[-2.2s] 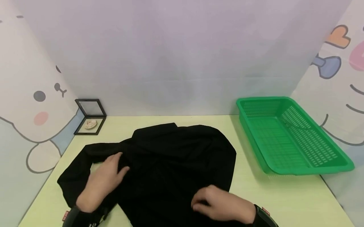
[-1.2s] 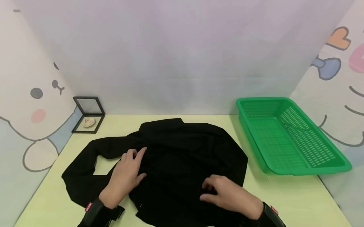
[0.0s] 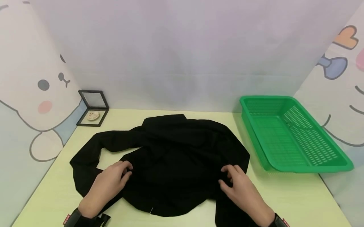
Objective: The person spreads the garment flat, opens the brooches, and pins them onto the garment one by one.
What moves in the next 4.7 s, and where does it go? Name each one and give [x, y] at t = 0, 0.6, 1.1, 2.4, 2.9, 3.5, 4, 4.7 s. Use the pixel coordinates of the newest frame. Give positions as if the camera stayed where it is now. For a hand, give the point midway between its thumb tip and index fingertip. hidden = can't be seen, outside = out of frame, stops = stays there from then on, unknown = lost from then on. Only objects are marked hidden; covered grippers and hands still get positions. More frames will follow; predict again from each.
black button-up shirt: [173, 165] [174, 165] [179, 170] [177, 170] [168, 159] [169, 173] [168, 173] [154, 171]
left hand: [134, 170] [133, 170] [127, 202] [154, 186] [188, 167] [170, 161] [170, 154] [102, 141]
right hand: [223, 176] [235, 189] [249, 181] [230, 164] [204, 162] [200, 172] [197, 164] [196, 163]

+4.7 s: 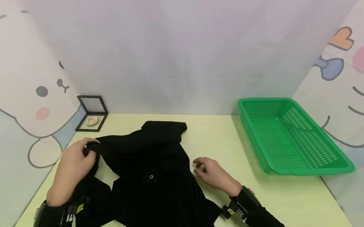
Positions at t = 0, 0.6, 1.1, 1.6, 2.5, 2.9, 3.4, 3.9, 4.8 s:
black button-up shirt: [152, 175] [155, 174] [174, 174] [168, 175] [174, 174] [169, 177] [161, 178] [166, 175] [171, 179]
left hand: [100, 146] [136, 168] [164, 158] [196, 143] [194, 128] [145, 136] [140, 157] [158, 156] [203, 151]
right hand: [195, 166] [196, 166] [193, 165] [179, 189] [206, 167] [211, 169] [189, 189] [179, 191] [185, 187]

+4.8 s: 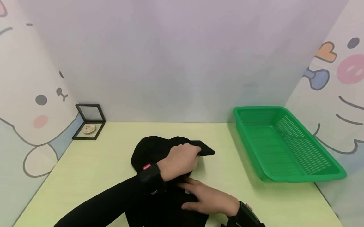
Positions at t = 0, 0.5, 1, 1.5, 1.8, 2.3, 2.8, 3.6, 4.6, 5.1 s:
black button-up shirt: [166, 186] [166, 179] [164, 177] [164, 176] [167, 177] [167, 178] [165, 175] [167, 172] [172, 174] [170, 176]
left hand: [199, 157] [179, 143] [143, 137] [137, 151] [156, 170] [137, 172] unknown
right hand: [180, 194] [203, 158] [195, 153] [196, 167] [207, 157] [200, 175] [199, 192] [191, 175] [224, 159] [211, 186]

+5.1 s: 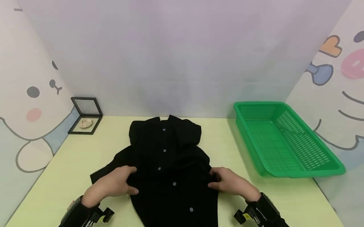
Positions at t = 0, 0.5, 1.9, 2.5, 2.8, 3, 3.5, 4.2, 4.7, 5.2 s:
black button-up shirt: [169, 172] [160, 173] [170, 170] [169, 170] [167, 170] [164, 170] [167, 170] [170, 170] stops
left hand: [140, 177] [134, 154] [148, 156] [138, 163] [133, 151] [126, 152] [133, 156] [134, 153] [126, 164] [115, 152]
right hand: [210, 182] [203, 195] [223, 139] [216, 176] [218, 187] [212, 182] [213, 162] [221, 160] [226, 156] [221, 160]

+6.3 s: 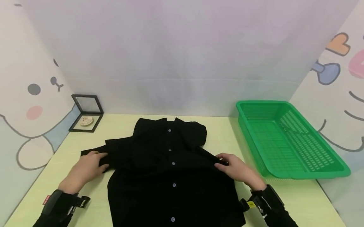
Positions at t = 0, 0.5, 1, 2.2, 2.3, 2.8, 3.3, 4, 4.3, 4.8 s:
black button-up shirt: [171, 173] [165, 171] [162, 170] [156, 174] [156, 175] [167, 174] [162, 179] [166, 179] [165, 175] [164, 175]
left hand: [110, 159] [141, 142] [144, 144] [116, 142] [123, 141] [155, 144] [168, 145] [166, 150] [147, 157] [137, 161]
right hand: [215, 162] [197, 167] [193, 170] [201, 155] [198, 152] [194, 137] [168, 166] [181, 152] [198, 142] [218, 128]

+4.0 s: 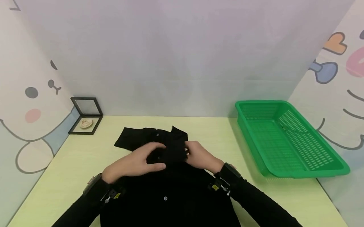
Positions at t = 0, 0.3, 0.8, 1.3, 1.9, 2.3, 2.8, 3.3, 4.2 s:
black button-up shirt: [166, 180] [165, 176] [164, 177] [162, 176] [160, 176] [164, 177] [168, 178] [167, 178] [188, 183]
left hand: [166, 152] [147, 159] [137, 163] [131, 162] [127, 161] [138, 163] [136, 162] [126, 134] [188, 166]
right hand: [181, 153] [198, 143] [217, 128] [220, 122] [222, 140] [225, 168] [253, 192] [225, 179] [189, 151]

